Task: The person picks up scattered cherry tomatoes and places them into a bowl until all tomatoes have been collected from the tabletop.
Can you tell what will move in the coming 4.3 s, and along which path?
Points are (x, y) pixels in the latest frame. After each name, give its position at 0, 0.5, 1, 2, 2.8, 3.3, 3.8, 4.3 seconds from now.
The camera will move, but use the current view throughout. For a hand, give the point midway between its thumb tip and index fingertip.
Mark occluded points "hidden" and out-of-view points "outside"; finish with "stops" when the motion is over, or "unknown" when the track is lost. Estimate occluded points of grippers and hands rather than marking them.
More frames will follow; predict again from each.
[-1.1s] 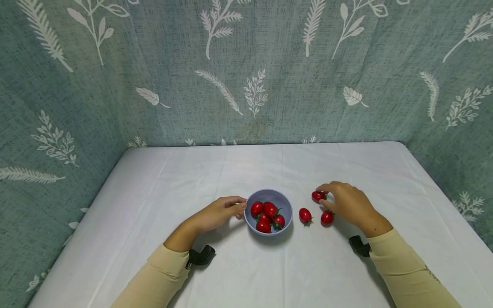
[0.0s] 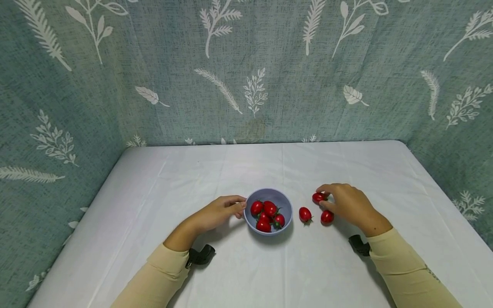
red cherry tomato: (319, 198) (318, 196) (317, 193) (308, 190) (291, 204) (284, 210) (277, 216) (276, 219)
right hand: (312, 199) (312, 197) (310, 195) (302, 193) (285, 206) (276, 212) (271, 218) (268, 220)

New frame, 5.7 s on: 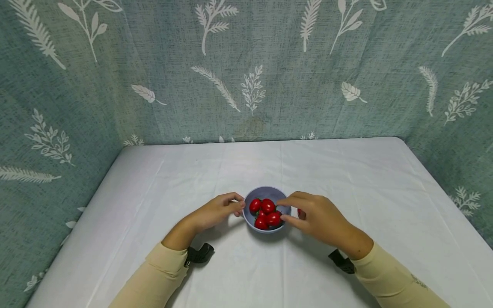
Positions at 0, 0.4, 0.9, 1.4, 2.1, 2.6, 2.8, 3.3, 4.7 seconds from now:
red cherry tomato: (303, 211) (303, 211) (303, 211) (303, 211) (306, 211) (306, 209) (305, 209) (303, 204) (295, 199)
right hand: (273, 213) (283, 203) (288, 205) (293, 209) (296, 212) (296, 211) (296, 210) (294, 206) (288, 200)

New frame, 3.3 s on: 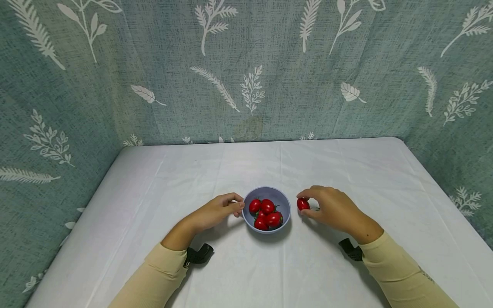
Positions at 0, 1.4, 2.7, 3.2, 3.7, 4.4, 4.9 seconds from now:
red cherry tomato: (303, 204) (295, 199) (267, 206) (260, 210) stops
right hand: (293, 206) (287, 200) (254, 205) (250, 209) stops

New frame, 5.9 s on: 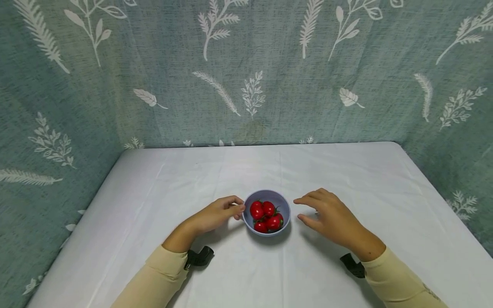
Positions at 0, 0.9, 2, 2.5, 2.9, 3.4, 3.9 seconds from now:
red cherry tomato: (327, 215) (327, 215) (328, 215) (328, 216) (321, 213) (302, 206) (287, 206)
right hand: (290, 210) (313, 212) (315, 216) (315, 217) (309, 213) (291, 206) (276, 206)

